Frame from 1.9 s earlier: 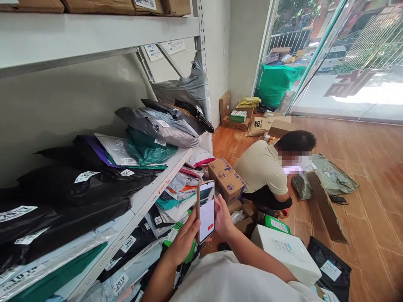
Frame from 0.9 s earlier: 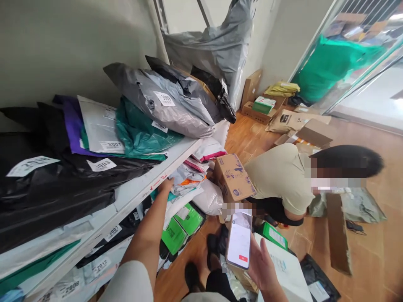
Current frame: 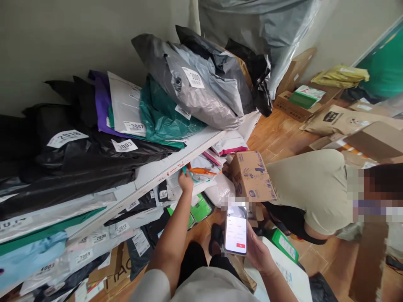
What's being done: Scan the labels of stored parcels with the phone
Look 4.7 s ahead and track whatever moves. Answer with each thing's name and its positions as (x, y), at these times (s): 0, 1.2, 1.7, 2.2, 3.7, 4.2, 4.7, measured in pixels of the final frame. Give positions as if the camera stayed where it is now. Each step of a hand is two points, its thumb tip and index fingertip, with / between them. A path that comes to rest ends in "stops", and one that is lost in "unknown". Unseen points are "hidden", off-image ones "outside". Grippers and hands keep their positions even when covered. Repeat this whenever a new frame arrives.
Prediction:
smartphone: (236, 227) (230, 240) (232, 241) (225, 222) (207, 198) (205, 190) (198, 183)
teal plastic mailer: (185, 170) (178, 183) (175, 181) (192, 168) hidden hidden (187, 177)
white padded mailer with QR code: (196, 188) (194, 189) (187, 193) stops
left hand: (187, 171)/(185, 170) (180, 196)/(175, 193) (184, 173)/(178, 176) (200, 166)/(192, 164) unknown
right hand: (252, 233)/(240, 219) (244, 244)/(235, 228) (242, 247)/(235, 231) (233, 226)/(229, 214) (209, 197)/(205, 197) (205, 188)/(206, 186) (201, 178)/(196, 179)

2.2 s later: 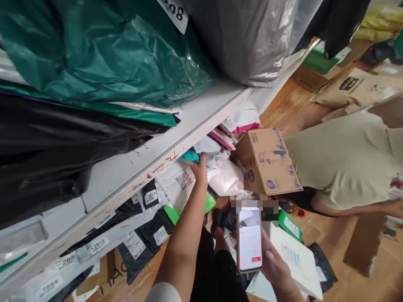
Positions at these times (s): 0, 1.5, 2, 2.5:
smartphone: (249, 237) (215, 197) (210, 185) (202, 179)
teal plastic mailer: (190, 156) hidden hidden (184, 171)
right hand: (267, 248)/(252, 222) (217, 197)/(211, 194) (211, 183)/(211, 177) (206, 171)/(197, 172)

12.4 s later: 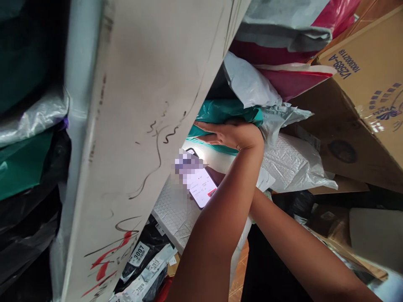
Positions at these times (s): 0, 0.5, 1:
teal plastic mailer: (224, 113) (223, 114) (217, 148)
left hand: (224, 126)/(193, 125) (227, 127)/(193, 126) (197, 134)/(197, 125)

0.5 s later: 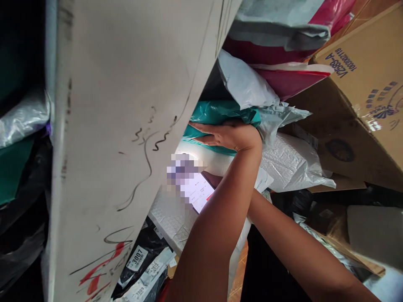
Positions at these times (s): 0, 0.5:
teal plastic mailer: (220, 115) (215, 150)
left hand: (225, 128)/(191, 127) (193, 136)/(193, 127)

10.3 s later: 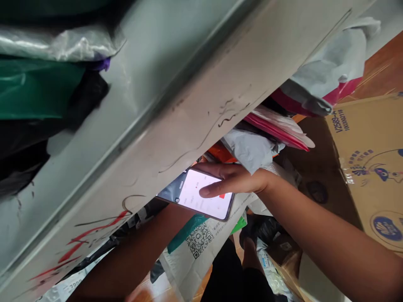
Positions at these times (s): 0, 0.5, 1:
smartphone: (198, 192) (206, 181) (190, 186)
right hand: (200, 197)/(184, 181) (202, 179)/(190, 162) (183, 182)/(175, 172)

